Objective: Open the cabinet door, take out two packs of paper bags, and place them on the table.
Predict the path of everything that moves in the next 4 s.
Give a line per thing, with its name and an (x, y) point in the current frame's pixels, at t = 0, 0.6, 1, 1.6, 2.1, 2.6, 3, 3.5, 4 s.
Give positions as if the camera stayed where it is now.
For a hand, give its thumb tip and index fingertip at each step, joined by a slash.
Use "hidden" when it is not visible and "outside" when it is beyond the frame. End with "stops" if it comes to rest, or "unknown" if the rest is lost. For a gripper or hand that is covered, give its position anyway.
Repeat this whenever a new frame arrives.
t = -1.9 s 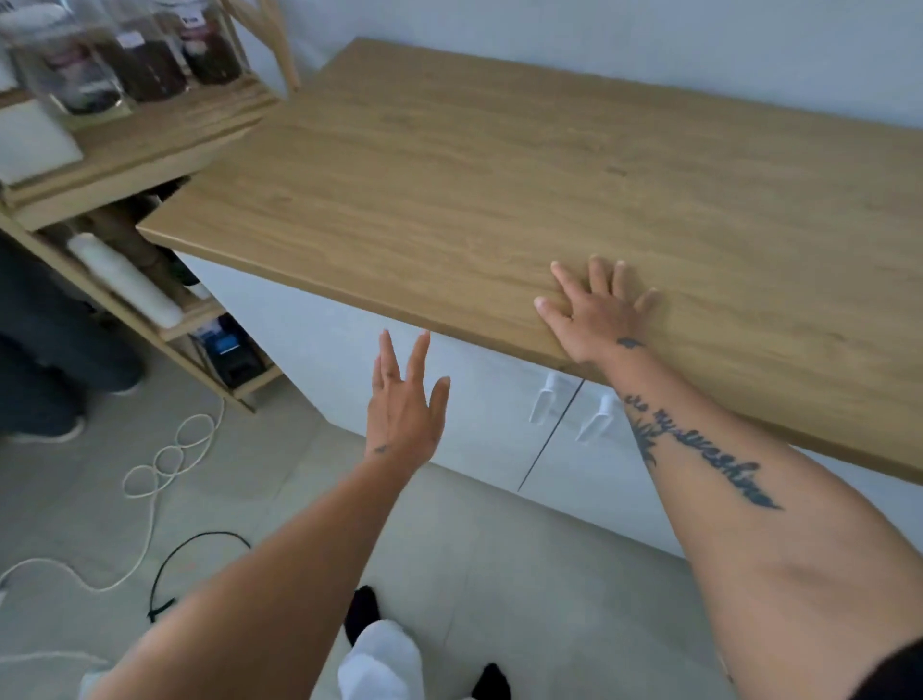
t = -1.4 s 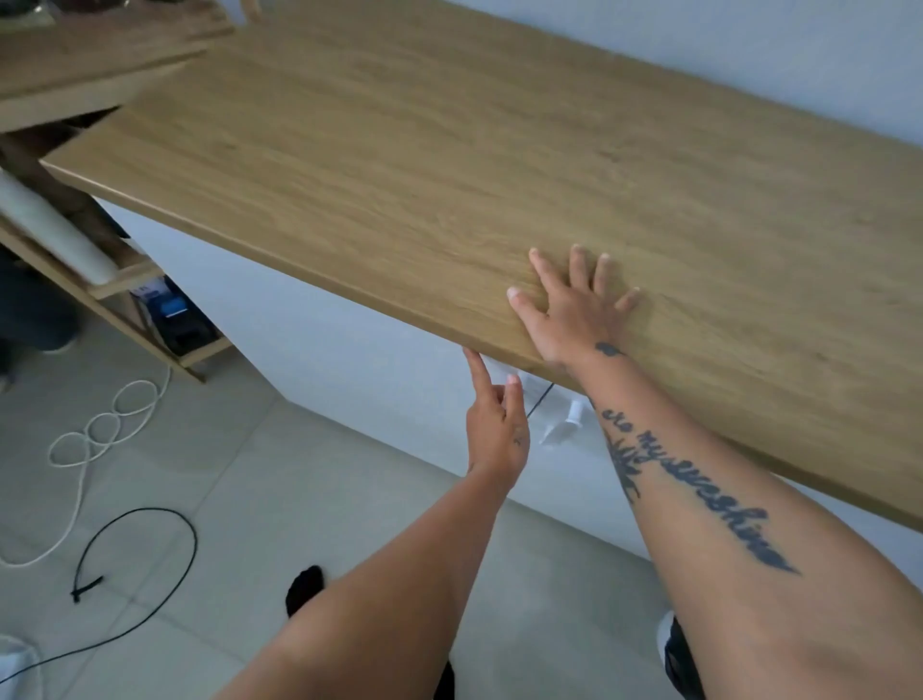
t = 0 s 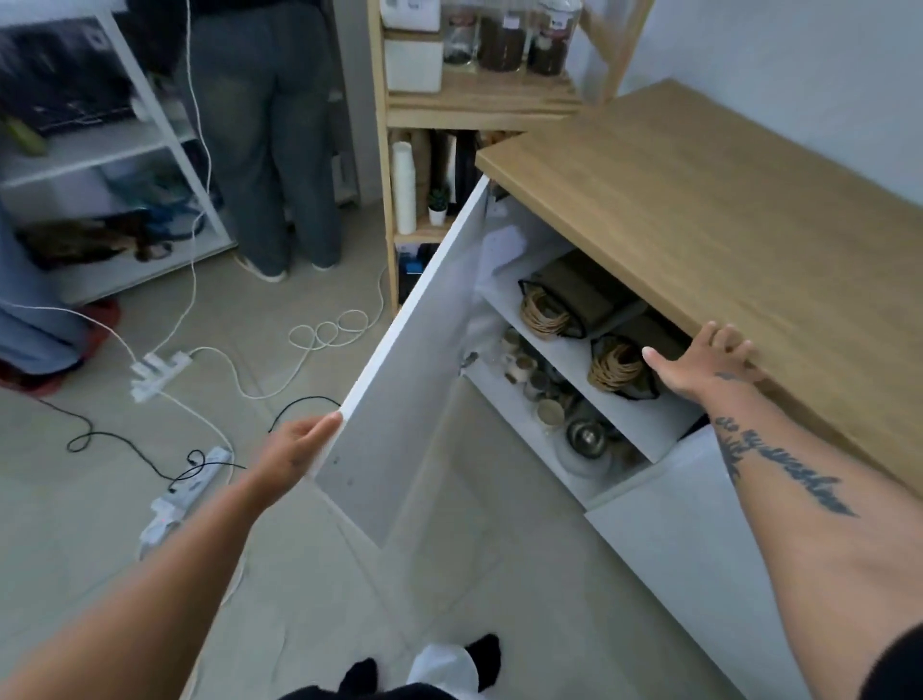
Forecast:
white cabinet door: (411, 372) (365, 358) (444, 317) stops
thicker striped pack of paper bags: (629, 358) (629, 358) (629, 358) (629, 358) (629, 358) (629, 358) (636, 361) (619, 374) (608, 386)
left hand: (346, 412)/(344, 444) (332, 361)/(270, 317) (450, 345)/(431, 306) (515, 342)/(531, 319) (565, 346)/(576, 329) (632, 331)/(638, 317) (606, 363)/(619, 348) (596, 379)/(598, 344) (590, 386)/(595, 360)
right hand: (641, 349)/(714, 323) (635, 360)/(717, 325) (650, 373)/(720, 324) (592, 395)/(631, 374) (640, 386)/(664, 384) (662, 353)/(683, 350) (639, 383)/(666, 374) (616, 402)/(645, 390) (600, 416)/(632, 402)

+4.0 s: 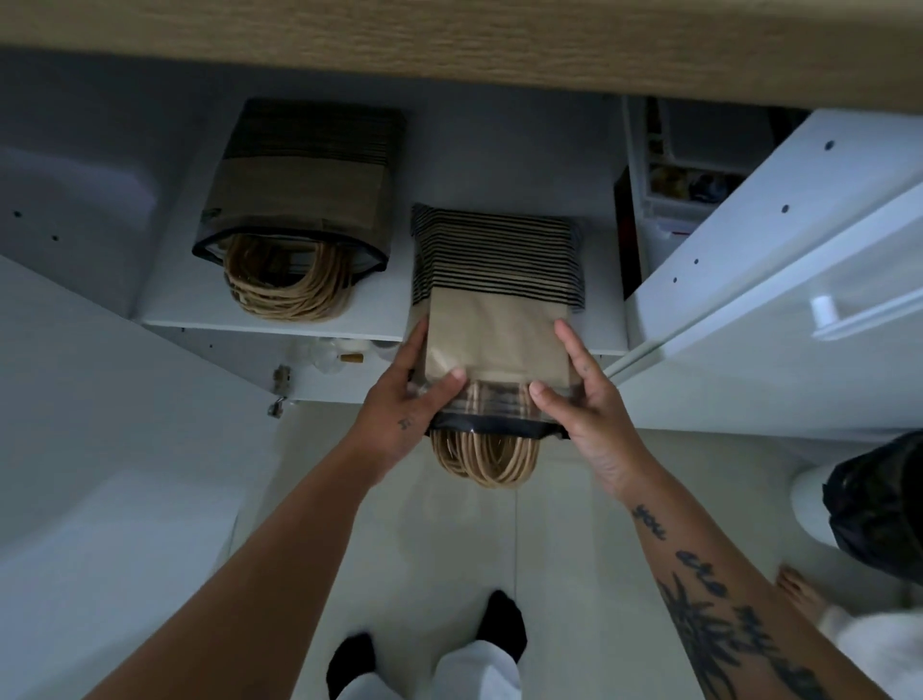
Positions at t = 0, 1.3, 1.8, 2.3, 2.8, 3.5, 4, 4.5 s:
thicker striped pack of paper bags: (498, 329) hidden hidden outside outside stops

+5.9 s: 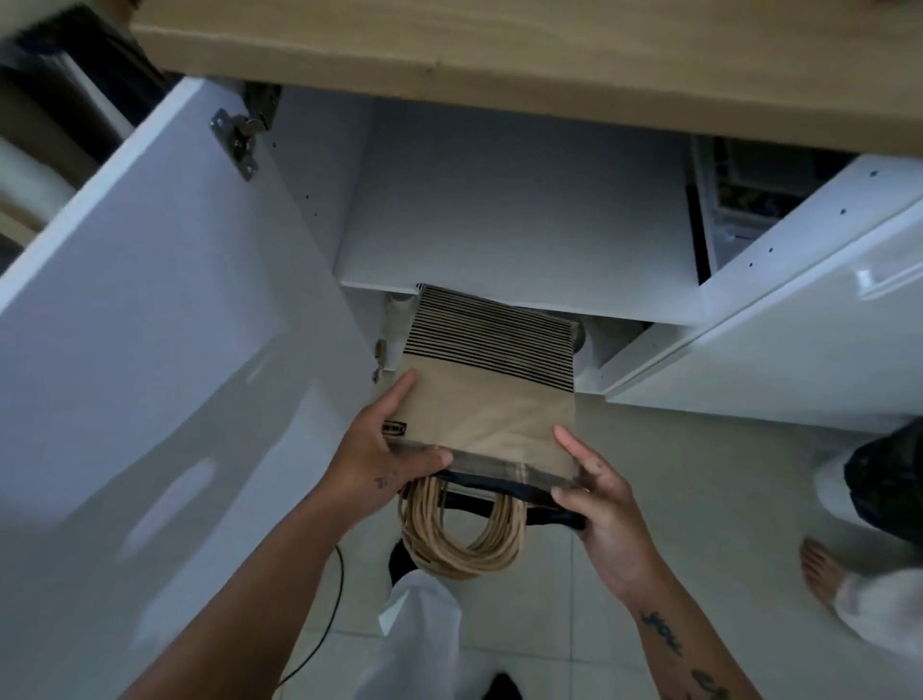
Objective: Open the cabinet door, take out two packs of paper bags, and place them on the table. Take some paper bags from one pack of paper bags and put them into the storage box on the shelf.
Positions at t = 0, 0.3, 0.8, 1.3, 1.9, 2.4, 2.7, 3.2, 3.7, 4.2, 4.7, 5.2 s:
flatter striped pack of paper bags: (487, 408) (593, 531) hidden outside outside outside outside outside outside outside outside outside
left hand: (453, 456)/(418, 366) (534, 591)/(467, 459) unknown
right hand: (542, 498)/(543, 431) (650, 581)/(674, 525) unknown

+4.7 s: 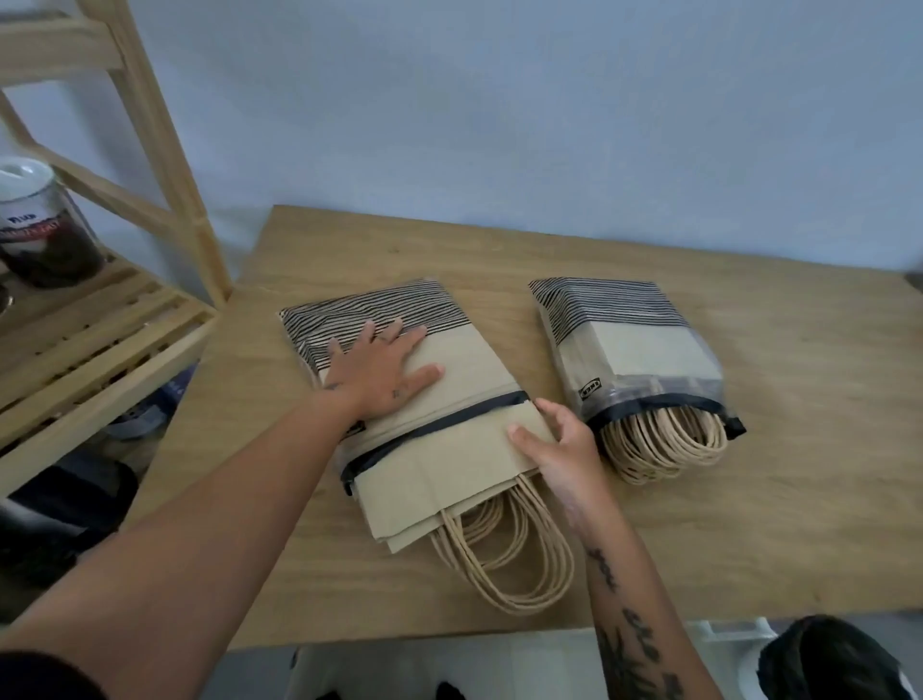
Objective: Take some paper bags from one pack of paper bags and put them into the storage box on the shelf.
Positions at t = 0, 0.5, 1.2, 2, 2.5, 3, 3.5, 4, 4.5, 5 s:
flatter striped pack of paper bags: (404, 372) (408, 366) (411, 336) (400, 320) (391, 322) stops
stack of brown paper bags: (450, 473) (452, 487) (412, 467) (435, 504) (454, 504) (421, 492) (330, 499) (283, 446) (249, 441) (202, 455)
left hand: (440, 362)/(423, 320) (439, 359)/(428, 323) (433, 340)/(424, 306) (419, 353)/(411, 323) (425, 468)/(358, 400) (393, 462)/(311, 388) (289, 472)/(201, 402) (256, 460)/(203, 419) (225, 421)/(220, 372) (161, 364)/(152, 335)
right hand: (504, 427)/(525, 400) (525, 470)/(544, 443) (469, 456)/(496, 424) (503, 530)/(508, 500) (515, 523)/(520, 501) (478, 514)/(496, 466) (384, 519)/(426, 425) (314, 416)/(307, 342) (257, 363)/(257, 304) (218, 441)/(191, 411)

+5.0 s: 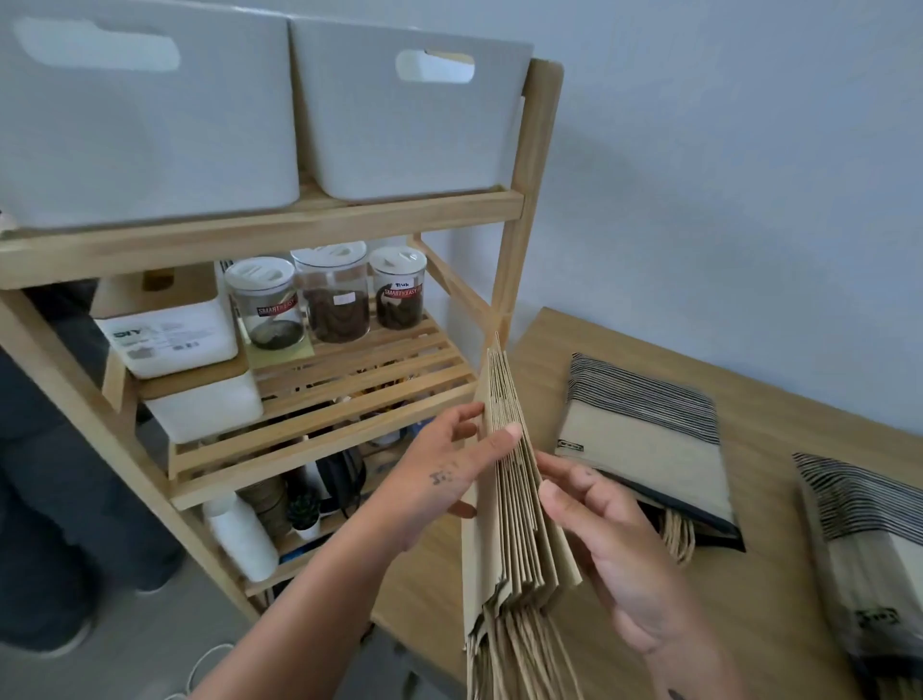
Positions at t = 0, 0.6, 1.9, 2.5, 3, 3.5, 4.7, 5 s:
stack of brown paper bags: (513, 498) (530, 496) (523, 488) (521, 484) (519, 489) (517, 488) (573, 496) (599, 464)
left hand: (527, 426)/(495, 396) (525, 434)/(502, 399) (515, 432)/(498, 395) (513, 434)/(497, 401) (507, 435)/(507, 411) (509, 435)/(505, 412) (526, 524)/(476, 446) (560, 490)/(489, 370)
right hand: (534, 494)/(518, 462) (553, 474)/(547, 450) (526, 493)/(544, 466) (527, 499)/(534, 462) (519, 494)/(499, 488) (519, 493)/(518, 498) (650, 547)/(634, 473) (687, 512)/(658, 435)

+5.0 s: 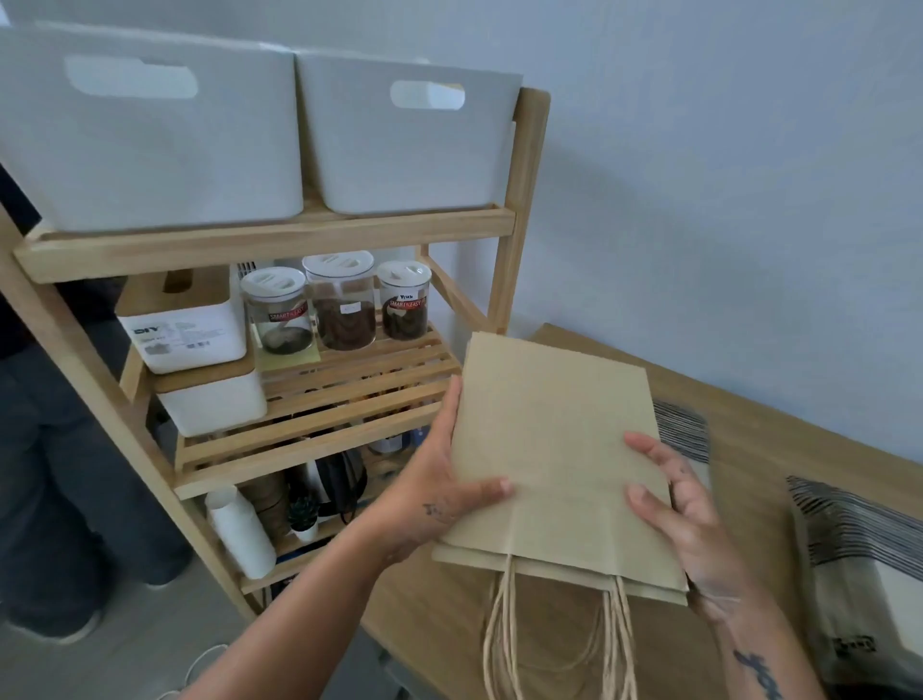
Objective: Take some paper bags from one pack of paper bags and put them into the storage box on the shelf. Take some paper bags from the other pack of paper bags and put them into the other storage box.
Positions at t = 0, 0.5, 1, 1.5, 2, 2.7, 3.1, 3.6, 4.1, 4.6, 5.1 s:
stack of brown paper bags: (560, 462) (494, 199) outside outside (157, 56) (177, 112) (179, 124) (179, 129) (169, 114) hidden hidden
left hand: (521, 485)/(464, 371) (430, 247)/(369, 106) outside outside (126, 80)/outside (101, 130)/(118, 81) (106, 145)/(122, 100) (108, 140)/(132, 129) (117, 94)/(120, 71) outside (814, 241)/(783, 219)
right hand: (632, 508)/(621, 438) (609, 289)/(569, 160) outside outside (207, 96)/(209, 19) (239, 136)/(231, 91) (246, 138)/(235, 123) (258, 146)/(242, 140) (218, 72)/(207, 60) (500, 32)/(489, 18) outside

